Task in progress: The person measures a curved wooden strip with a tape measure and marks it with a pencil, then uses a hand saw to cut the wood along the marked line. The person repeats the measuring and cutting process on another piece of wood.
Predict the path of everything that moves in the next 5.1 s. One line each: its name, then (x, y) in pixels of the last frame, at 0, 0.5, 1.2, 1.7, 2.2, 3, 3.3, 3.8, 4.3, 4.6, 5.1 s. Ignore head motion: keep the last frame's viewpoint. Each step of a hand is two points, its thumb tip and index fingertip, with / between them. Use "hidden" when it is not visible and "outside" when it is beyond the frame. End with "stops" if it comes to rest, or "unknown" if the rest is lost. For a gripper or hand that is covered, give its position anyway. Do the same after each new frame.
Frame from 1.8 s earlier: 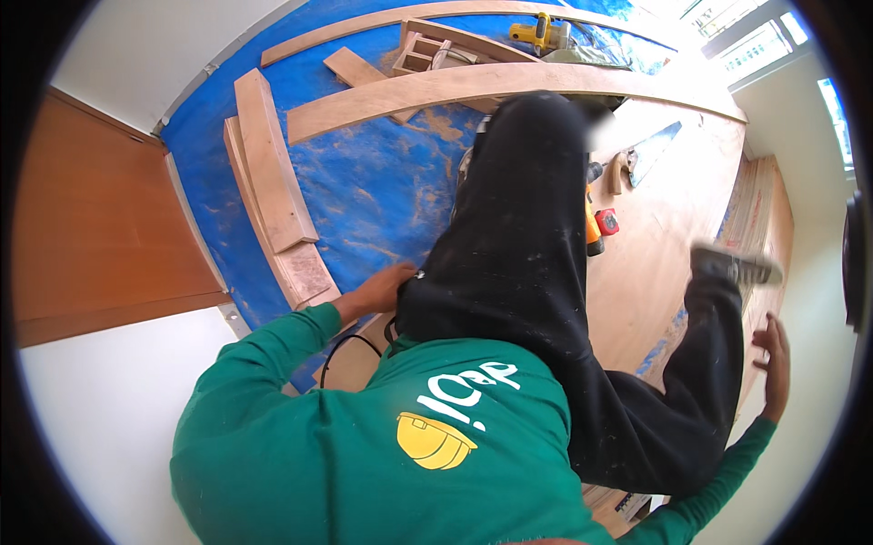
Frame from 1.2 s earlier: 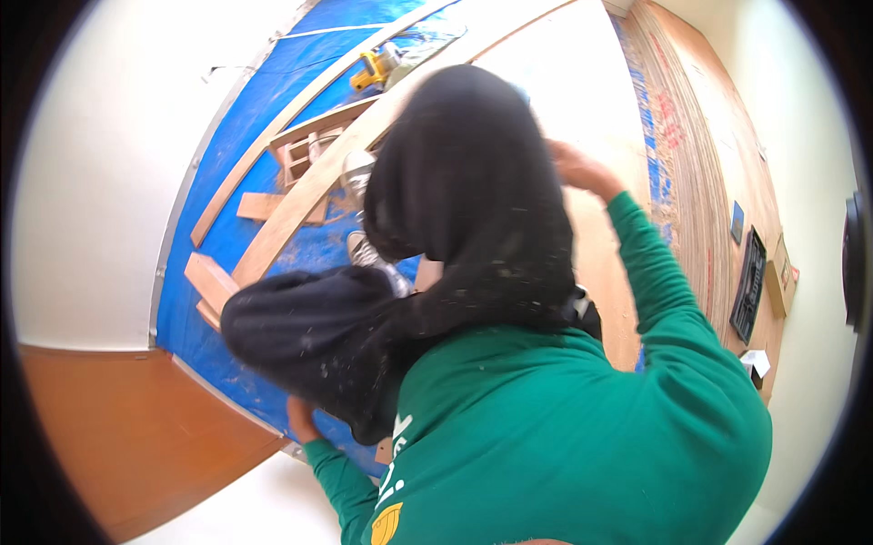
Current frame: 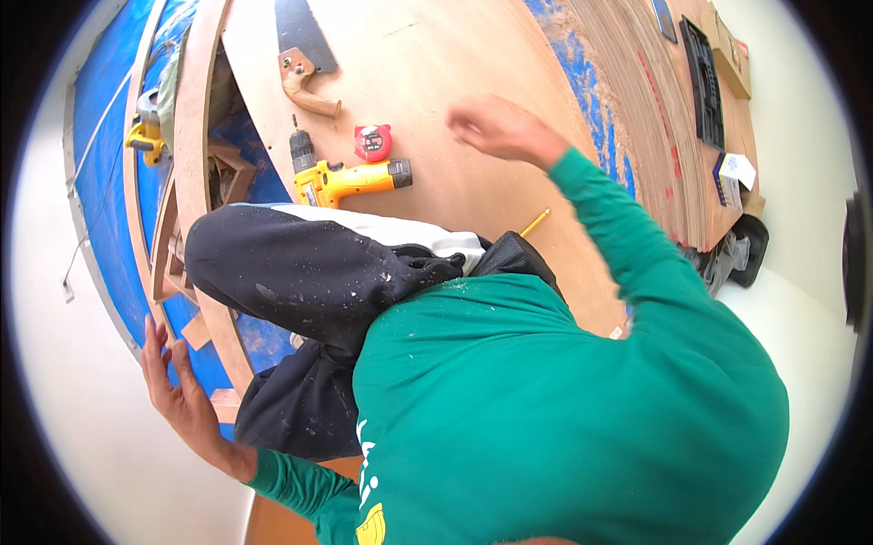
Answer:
long plywood strip: (191, 143) (191, 143) (200, 122) (174, 154) (192, 206) (232, 418) (232, 418) (232, 418) (232, 418) (232, 418) (202, 313)
red tape measure: (372, 142) (372, 142) (372, 136) (389, 95) (219, 189) (250, 451) (169, 369) (163, 320) (155, 198) (165, 165) (168, 173)
left hand: (171, 344)/(155, 320) (204, 306)/(174, 276) (256, 359)/(208, 341) (237, 402)/(193, 381) (306, 472)/(248, 456) (292, 499)/(293, 487) (295, 520)/(300, 512) (295, 505)/(305, 502) (199, 396)/(184, 384) (183, 248)/(168, 245) (232, 194)/(182, 212)
right hand: (453, 147)/(452, 132) (545, 199)/(545, 188) (369, 159)/(382, 118) (394, 69)/(378, 92) (209, 138)/(215, 157) (258, 420)/(243, 412) (171, 298)/(172, 274) (173, 302)/(173, 276) (169, 216)/(171, 175) (174, 185)/(177, 141) (172, 191)/(172, 153)

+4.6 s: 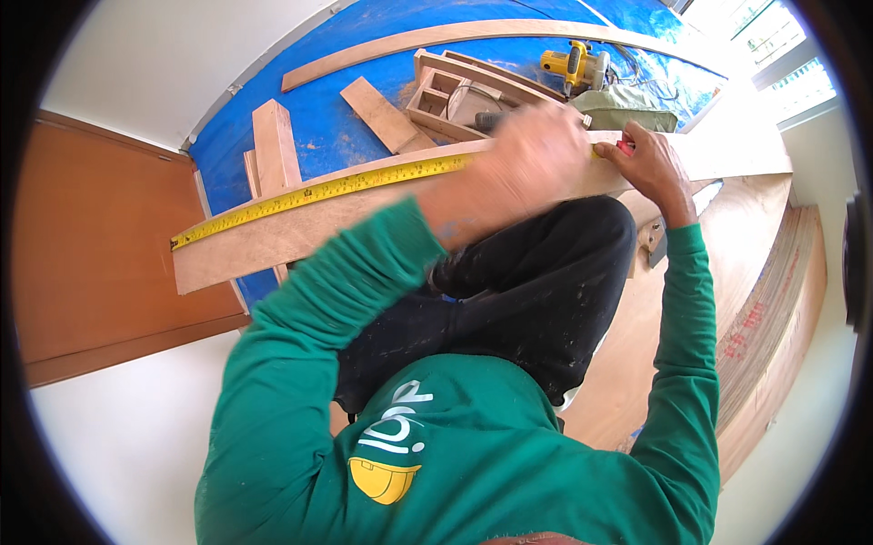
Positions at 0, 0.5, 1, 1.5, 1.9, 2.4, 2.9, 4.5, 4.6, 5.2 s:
long plywood strip: (430, 180) (500, 180) (542, 174) (508, 183) (512, 185) (517, 188) (551, 167) (443, 198) stops
red tape measure: (625, 147) (620, 152) (635, 148) (540, 153) (543, 154) (548, 160) (562, 172) stops
yellow pencil: hidden hidden hidden hidden hidden hidden hidden (466, 134) (466, 139) (461, 168)
left hand: (571, 167)/(566, 142) (586, 205)/(577, 151) (524, 142)/(513, 142) (352, 173)/(347, 181) (511, 218)/(502, 164) (522, 216)/(511, 159) (515, 211)/(507, 156) (529, 203)/(533, 171) (530, 203)/(535, 170) (523, 190)/(527, 158)
right hand: (599, 145)/(629, 150) (597, 144)/(625, 147) (611, 140)/(638, 144) (524, 152)/(554, 151) (523, 154)/(557, 148) (531, 156)/(570, 148) (596, 162)/(591, 152) (444, 146)/(443, 148) (444, 155)/(444, 151) (441, 180)/(445, 168)

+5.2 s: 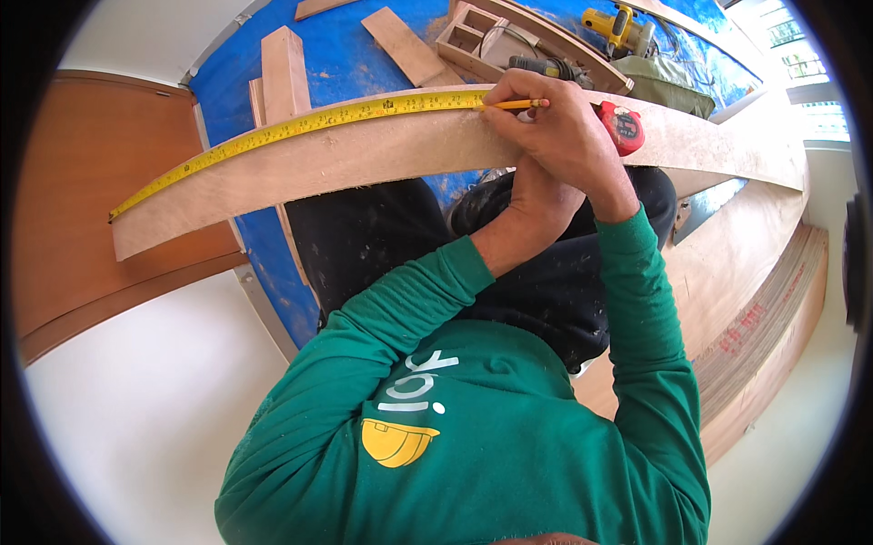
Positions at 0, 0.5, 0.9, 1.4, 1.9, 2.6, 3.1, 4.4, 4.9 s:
long plywood strip: (471, 136) (469, 139) (470, 140) (469, 139) (403, 132) (399, 130) (401, 128) (475, 124) (472, 123)
red tape measure: (621, 128) (621, 128) (621, 128) (621, 128) (611, 116) (624, 133) (617, 136) (597, 172) (597, 172)
yellow pencil: (516, 104) (514, 108) (515, 108) (527, 98) hidden hidden (629, 150) (526, 168) (520, 170)
left hand: (560, 141)/(570, 109) (562, 142)/(568, 111) (563, 148)/(570, 115) (577, 149)/(577, 111) (501, 122)/(495, 105) (344, 152)/(345, 144) (331, 158)/(332, 146) (529, 154)/(526, 136) (527, 152)/(524, 135)
right hand: (492, 113)/(495, 101) (491, 114)/(495, 104) (490, 116)/(493, 106) (505, 100)/(498, 91) (595, 102)/(597, 101) (614, 117)/(617, 124) (604, 122)/(608, 127) (494, 168)/(506, 160) (491, 169)/(499, 162)

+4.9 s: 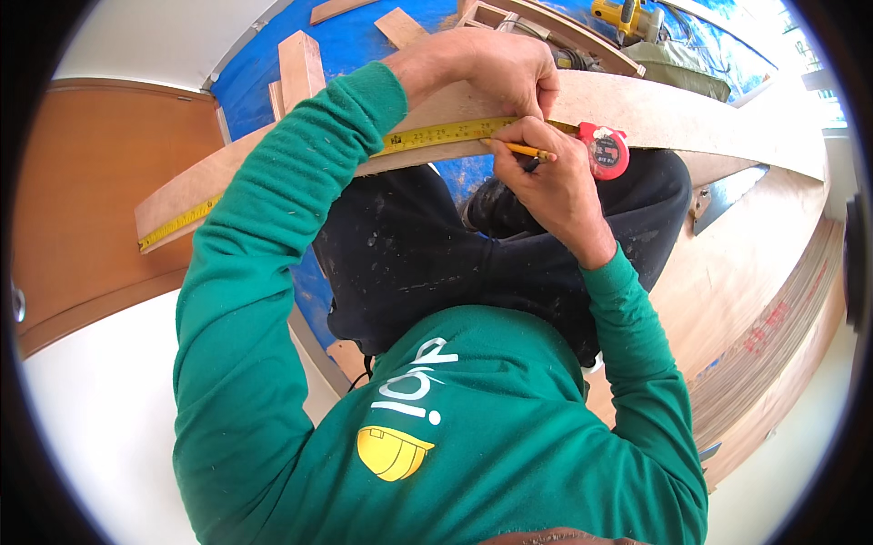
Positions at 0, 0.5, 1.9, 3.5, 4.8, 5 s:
long plywood strip: (477, 109) (475, 109) (558, 99) hidden (503, 95) (497, 99)
red tape measure: (604, 151) (604, 151) (572, 157) hidden (674, 331) (674, 331)
yellow pencil: (524, 150) (519, 148) (583, 113) hidden hidden hidden
hand saw with wooden handle: (720, 198) (720, 198) (720, 198) hidden (778, 299) (664, 204)
left hand: (534, 135)/(530, 118) (533, 139)/(529, 120) (517, 139)/(512, 126) (663, 172)/(683, 167) (429, 52)/(415, 63) (441, 22)/(429, 13)
right hand: (495, 151)/(502, 143) (493, 151)/(502, 145) (545, 159)/(567, 121) (673, 313)/(678, 316) (743, 370)/(734, 352) (670, 302)/(640, 285)

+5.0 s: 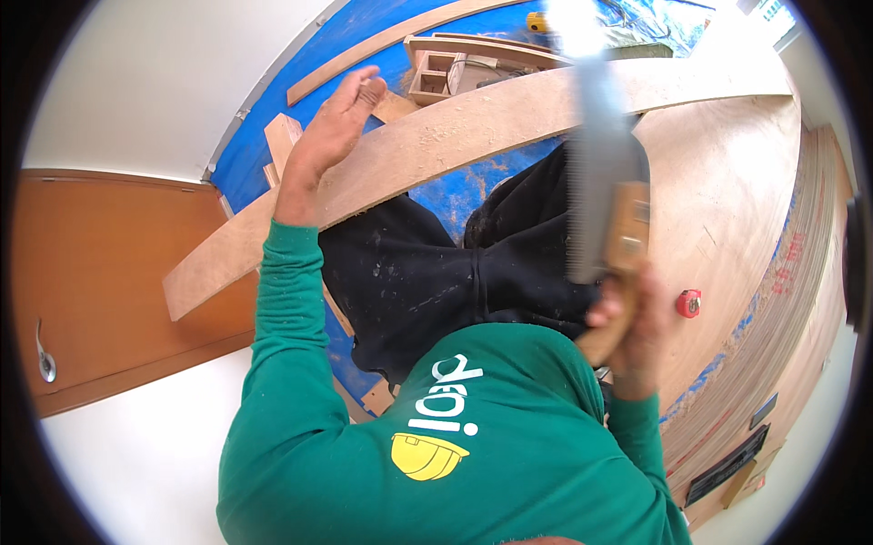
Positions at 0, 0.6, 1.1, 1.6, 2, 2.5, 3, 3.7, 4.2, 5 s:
hand saw with wooden handle: (604, 177) (378, 209) (412, 195) stops
left hand: (382, 88)/(375, 81) (318, 143)/(285, 115) (398, 140)/(374, 99) (405, 133)/(387, 96) stops
right hand: (656, 270)/(623, 264) (463, 288)/(456, 296) (479, 276)/(466, 282) (468, 279)/(459, 284) (464, 281)/(455, 283) (462, 283)/(455, 286) stops

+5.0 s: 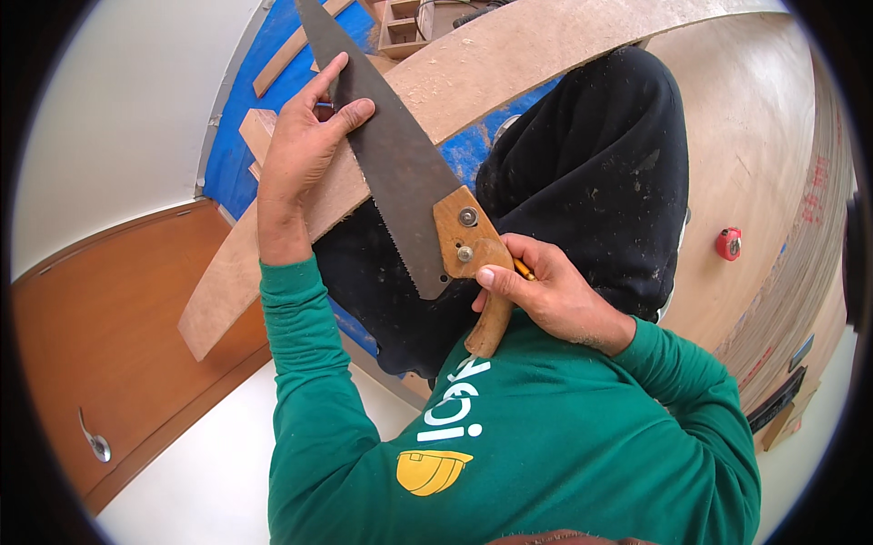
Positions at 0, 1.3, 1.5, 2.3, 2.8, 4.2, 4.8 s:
long plywood strip: (434, 93) (434, 93) (434, 93) (434, 93) (434, 93) (490, 20) (415, 9)
yellow pencil: (522, 268) (424, 115) (486, 141) (720, 179) (696, 202) stops
hand saw with wooden handle: (405, 172) (414, 173) (412, 170) (358, 160) (441, 77) (798, 125) (496, 13)
left hand: (378, 105)/(347, 60) (380, 102)/(351, 58) (377, 100)/(349, 57) (267, 74)/(238, 37) (279, 2)/outside (373, 108)/(355, 117) (368, 47)/(344, 54)
right hand: (480, 269)/(472, 266) (438, 103)/(452, 101) (506, 150)/(499, 136) (718, 196)/(712, 185) (572, 193)/(562, 161) (803, 210)/(794, 215) (595, 125)/(603, 117)

